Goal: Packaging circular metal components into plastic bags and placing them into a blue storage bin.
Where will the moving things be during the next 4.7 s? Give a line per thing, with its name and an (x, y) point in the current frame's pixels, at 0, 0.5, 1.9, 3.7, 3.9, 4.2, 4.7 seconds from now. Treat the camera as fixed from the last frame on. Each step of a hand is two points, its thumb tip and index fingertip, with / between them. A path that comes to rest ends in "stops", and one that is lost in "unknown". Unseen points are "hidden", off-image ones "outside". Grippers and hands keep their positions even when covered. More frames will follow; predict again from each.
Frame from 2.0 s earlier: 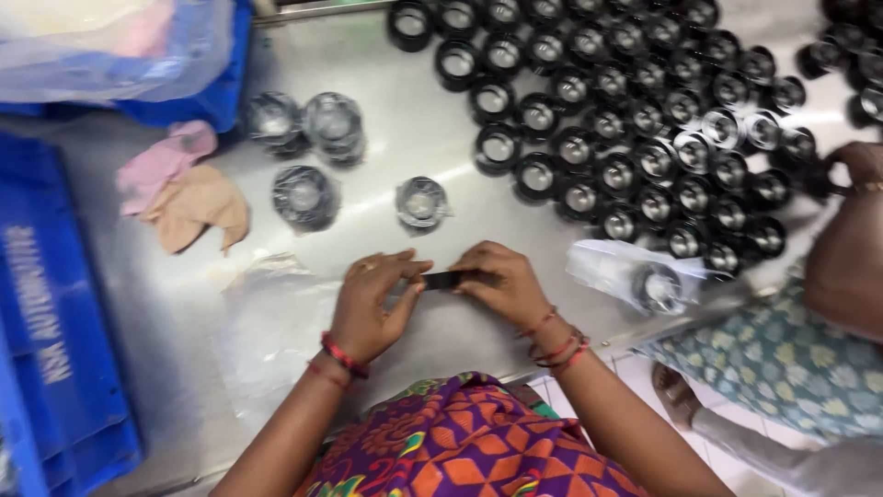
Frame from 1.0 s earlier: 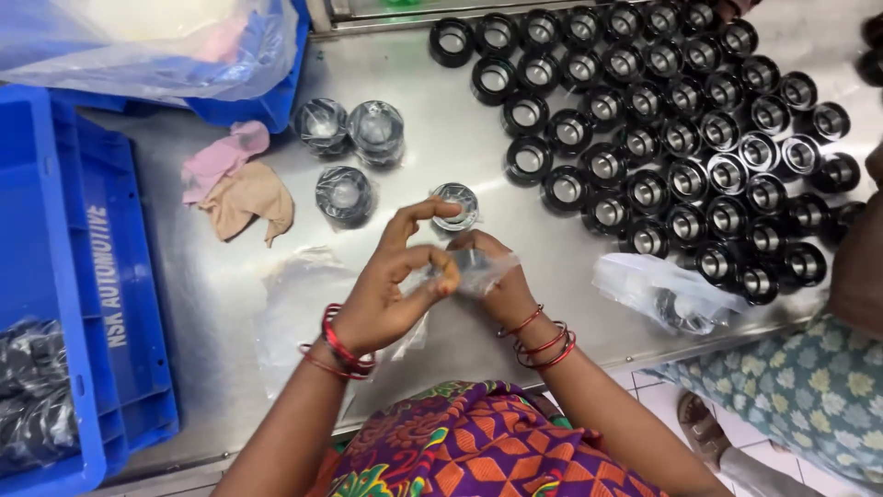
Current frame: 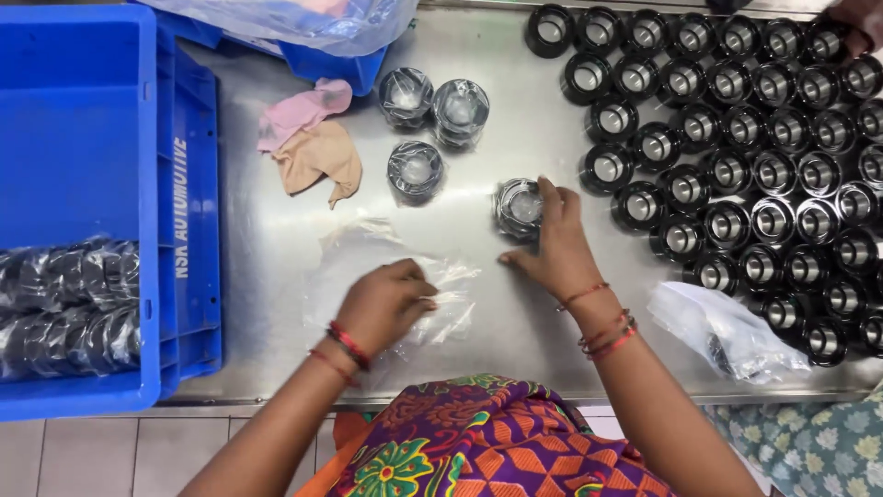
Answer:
black metal ring: (520, 206) (506, 172) stops
black metal ring: (639, 206) (639, 206) (634, 211) hidden hidden hidden (490, 278)
small clear plastic bag: (520, 206) (506, 172) stops
small clear plastic bag: (441, 297) (456, 293) (496, 295) hidden hidden hidden (477, 297)
left hand: (431, 308)/(430, 298) (458, 270)/(461, 271) (509, 296)/(505, 287) unknown
right hand: (506, 256)/(546, 177) (542, 229)/(557, 199) (611, 249)/(643, 189) (491, 251)/(491, 235) (497, 278)/(505, 234) (498, 268)/(498, 248) (504, 286)/(494, 283)

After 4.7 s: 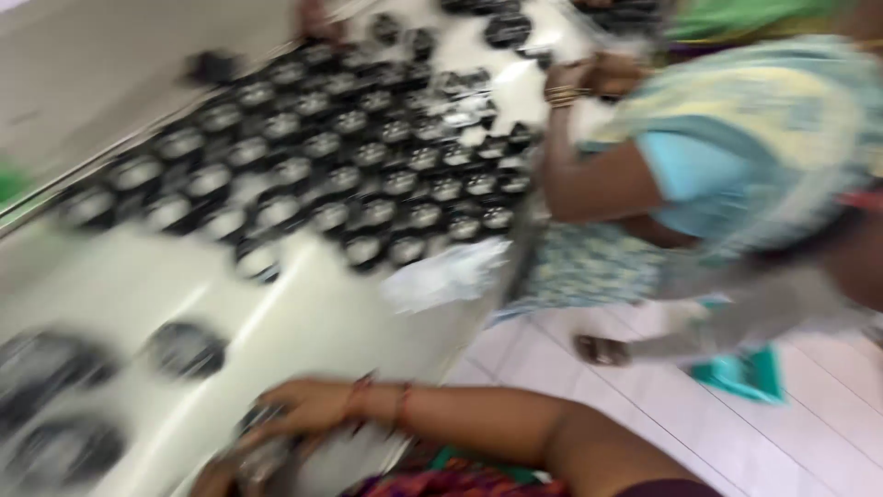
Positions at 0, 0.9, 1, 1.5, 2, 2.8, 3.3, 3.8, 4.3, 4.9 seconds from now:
black metal ring: (265, 425) (215, 338) stops
black metal ring: (258, 262) (259, 267) (272, 275) (311, 411) (251, 444) (210, 477) (202, 491) outside (188, 464) (251, 374)
small clear plastic bag: (269, 453) (215, 338) stops
small clear plastic bag: hidden (232, 489) (238, 483) (260, 451) (221, 492) outside outside outside (194, 471) (250, 375)
left hand: (269, 467)/(255, 463) (224, 481)/(214, 478) (225, 470)/(216, 470) (260, 461)/(253, 455) (212, 496)/(200, 495) outside outside outside outside (219, 488)/(199, 471)
right hand: (254, 441)/(257, 437) (241, 302)/(242, 254) (257, 316)/(256, 267) (309, 440)/(273, 382) (272, 458)/(254, 442) (230, 453)/(197, 455) (221, 471)/(188, 472) outside outside/(164, 478) (236, 393)/(236, 382)

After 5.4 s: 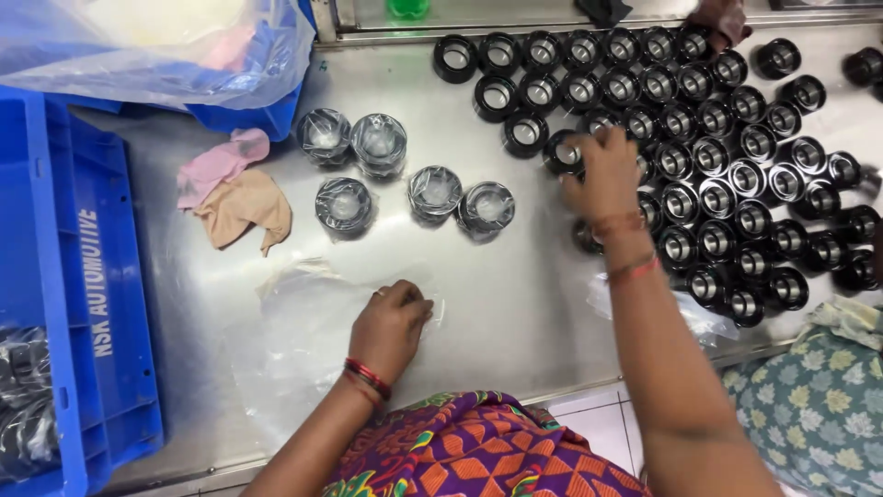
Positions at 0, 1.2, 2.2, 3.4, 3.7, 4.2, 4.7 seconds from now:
black metal ring: (566, 152) (537, 303) (462, 306) (427, 303) (411, 306) (407, 296) (446, 274)
small clear plastic bag: (430, 312) (448, 318) (424, 324) (419, 324) (399, 330) (435, 303) (449, 288)
left hand: (424, 315)/(427, 311) (453, 308)/(453, 304) (431, 305)/(433, 297) (417, 310)/(417, 300) (383, 308)/(383, 304) (425, 292)/(424, 288) (429, 307)/(426, 294)
right hand: (565, 182)/(560, 148) (514, 331)/(543, 271) (466, 303)/(475, 297) (428, 324)/(428, 301) (433, 318)/(430, 291) (463, 348)/(450, 242) (452, 278)/(449, 272)

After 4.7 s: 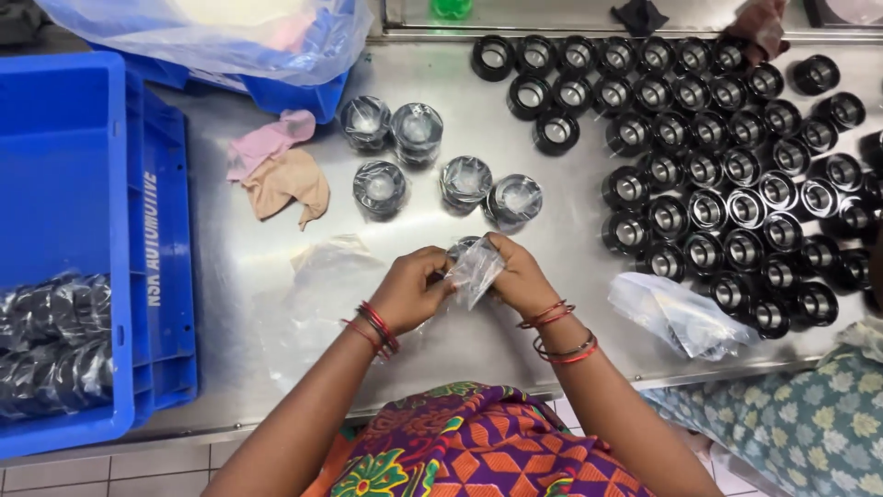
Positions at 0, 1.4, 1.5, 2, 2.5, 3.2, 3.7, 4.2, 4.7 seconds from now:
black metal ring: (472, 258) (468, 172) stops
black metal ring: (556, 133) (565, 185) (561, 221) (486, 283) (466, 283) (452, 293) (445, 288) (428, 282) (458, 273)
small clear plastic bag: (473, 272) (468, 172) stops
small clear plastic bag: hidden (443, 290) (445, 293) (448, 299) (453, 301) (439, 309) (437, 305) (433, 286) (477, 280)
left hand: (454, 287)/(452, 275) (443, 278)/(444, 279) (448, 278)/(446, 278) (454, 285)/(456, 281) (447, 280)/(447, 271) (432, 294)/(432, 286) (419, 287)/(416, 281) (417, 271)/(419, 269) (453, 268)/(455, 268)
right hand: (477, 263)/(474, 257) (548, 207)/(575, 165) (548, 244)/(567, 199) (504, 297)/(495, 261) (482, 288)/(489, 274) (464, 306)/(463, 284) (455, 302)/(455, 282) (457, 335)/(465, 245) (455, 287)/(456, 262)

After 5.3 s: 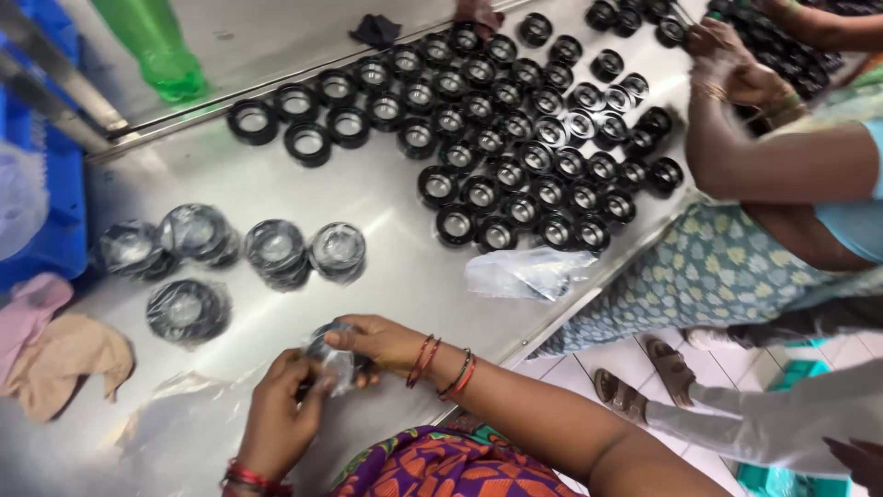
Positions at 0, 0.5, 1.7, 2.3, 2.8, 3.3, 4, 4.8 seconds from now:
black metal ring: (335, 351) (336, 245) (335, 235) stops
black metal ring: (457, 225) (457, 225) (451, 226) (417, 272) (377, 330) (391, 279) (388, 299) (302, 358)
small clear plastic bag: (334, 362) (336, 245) (335, 235) stops
small clear plastic bag: hidden (253, 426) (325, 370) (337, 367) (337, 374) (329, 376) (330, 376) (313, 376)
left hand: (323, 382)/(322, 373) (215, 409)/(205, 391) (318, 352)/(312, 353) (344, 351)/(339, 351) (339, 364)/(335, 360) (332, 363)/(327, 358) (332, 363)/(330, 357) (294, 373)/(293, 364)
right hand: (333, 333)/(326, 350) (357, 257)/(352, 239) (434, 256)/(432, 243) (419, 306)/(422, 255) (390, 348)/(369, 311) (368, 333)/(370, 306) (385, 322)/(374, 252) (314, 358)/(303, 346)

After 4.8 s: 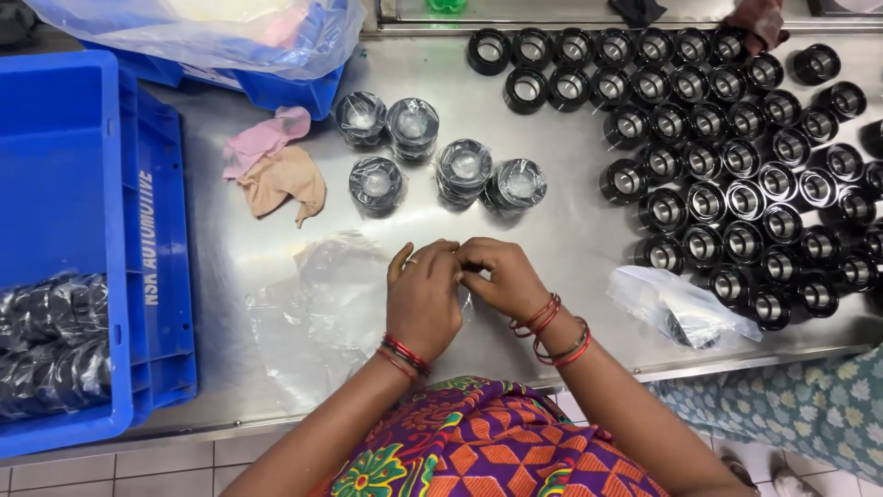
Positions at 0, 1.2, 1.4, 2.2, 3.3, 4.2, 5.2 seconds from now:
black metal ring: (459, 268) (407, 211) (368, 177) (381, 174) stops
black metal ring: (624, 181) (624, 181) (624, 181) (598, 207) (543, 265) (464, 286) (479, 269)
small clear plastic bag: (462, 287) (407, 214) (368, 177) (381, 174) stops
small clear plastic bag: hidden hidden (427, 303) (464, 281) (476, 296) (470, 291) (478, 274)
left hand: (453, 275)/(455, 267) (405, 271)/(399, 253) (413, 294)/(416, 283) (462, 309)/(471, 304) (466, 286)/(468, 279) (474, 285)/(477, 280) (466, 290)/(464, 284)
right hand: (463, 274)/(459, 260) (404, 219)/(406, 203) (392, 188)/(379, 169) (583, 241)/(604, 189) (492, 292)/(489, 298) (494, 287)/(501, 271) (504, 268)/(486, 263)

